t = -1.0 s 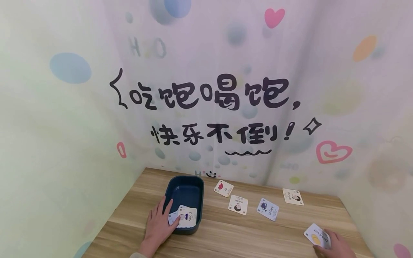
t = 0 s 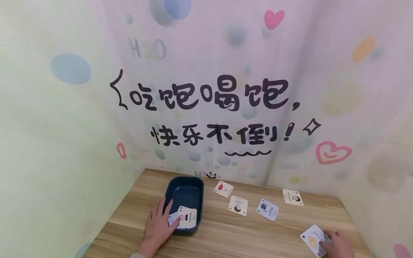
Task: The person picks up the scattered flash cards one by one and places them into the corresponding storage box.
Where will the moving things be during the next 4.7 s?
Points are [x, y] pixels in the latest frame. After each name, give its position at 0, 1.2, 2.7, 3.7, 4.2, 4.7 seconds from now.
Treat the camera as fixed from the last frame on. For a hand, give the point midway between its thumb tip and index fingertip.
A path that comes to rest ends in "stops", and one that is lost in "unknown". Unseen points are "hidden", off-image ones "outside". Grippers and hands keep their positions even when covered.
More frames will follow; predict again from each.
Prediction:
blue flash card with yellow biscuit: [316, 240] [289, 220] [231, 206] [198, 208] [188, 218] [188, 218]
right hand: [320, 238] [294, 213] [236, 201] [203, 203] [209, 207] [224, 208]

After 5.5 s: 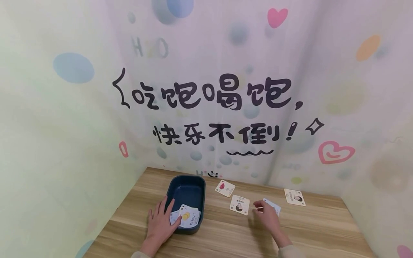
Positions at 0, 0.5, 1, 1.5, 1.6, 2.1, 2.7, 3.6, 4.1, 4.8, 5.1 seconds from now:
blue flash card with coffee cup: [271, 207] [269, 209] [269, 209] [269, 209] [269, 209] [268, 212] [269, 213] [266, 209] [254, 205] [234, 201] [224, 201]
right hand: [254, 207] [270, 204] [274, 210] [274, 212] [274, 212] [273, 216] [274, 216] [272, 213] [260, 209] [240, 204] [229, 204]

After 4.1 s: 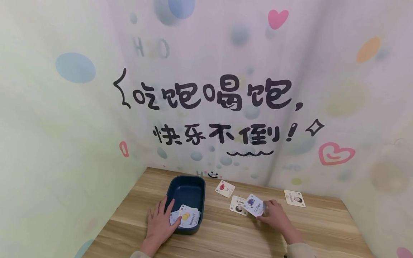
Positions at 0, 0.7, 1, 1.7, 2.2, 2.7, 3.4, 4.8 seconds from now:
blue flash card with coffee cup: [254, 206] [233, 202] [223, 201] [203, 206] [198, 214] [199, 214] [195, 216] [189, 217]
right hand: [260, 210] [239, 205] [229, 205] [209, 207] [202, 209] [205, 208] [194, 215] [226, 207]

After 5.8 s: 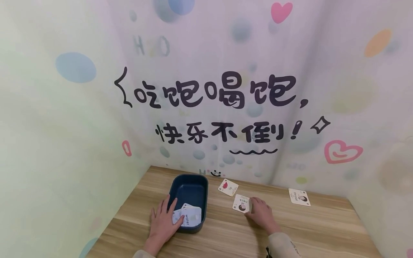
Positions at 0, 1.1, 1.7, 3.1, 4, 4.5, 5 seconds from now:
cream flash card with neck picture: [242, 204] [242, 204] [232, 201] [198, 201] [192, 216] stops
right hand: [248, 206] [247, 206] [238, 202] [203, 200] [208, 198] [226, 201] [227, 204]

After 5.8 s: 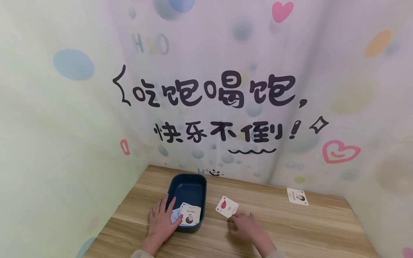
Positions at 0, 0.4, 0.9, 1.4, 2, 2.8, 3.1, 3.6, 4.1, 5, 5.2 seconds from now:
cream flash card with red lips: [226, 207] [227, 213] [227, 212] [227, 212] [226, 211] [227, 211] [227, 212] [225, 217] [222, 207] [202, 203] [201, 211]
right hand: [228, 227] [231, 219] [231, 216] [231, 215] [231, 213] [234, 216] [233, 216] [234, 211] [232, 201] [213, 199] [210, 201]

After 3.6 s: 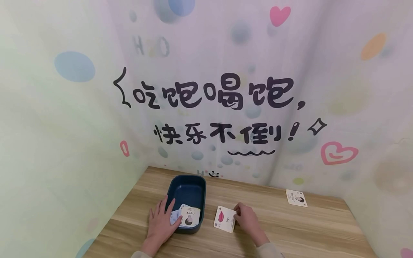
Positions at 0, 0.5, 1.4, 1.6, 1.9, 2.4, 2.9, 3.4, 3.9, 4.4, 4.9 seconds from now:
cream flash card with red lips: [225, 219] [221, 208] [201, 204] [200, 212] [198, 212] [198, 212] [198, 212] [192, 215] stops
right hand: [233, 212] [231, 202] [212, 200] [209, 202] [213, 204] [232, 203] [206, 213] [197, 217] [212, 206] [255, 198] [278, 203]

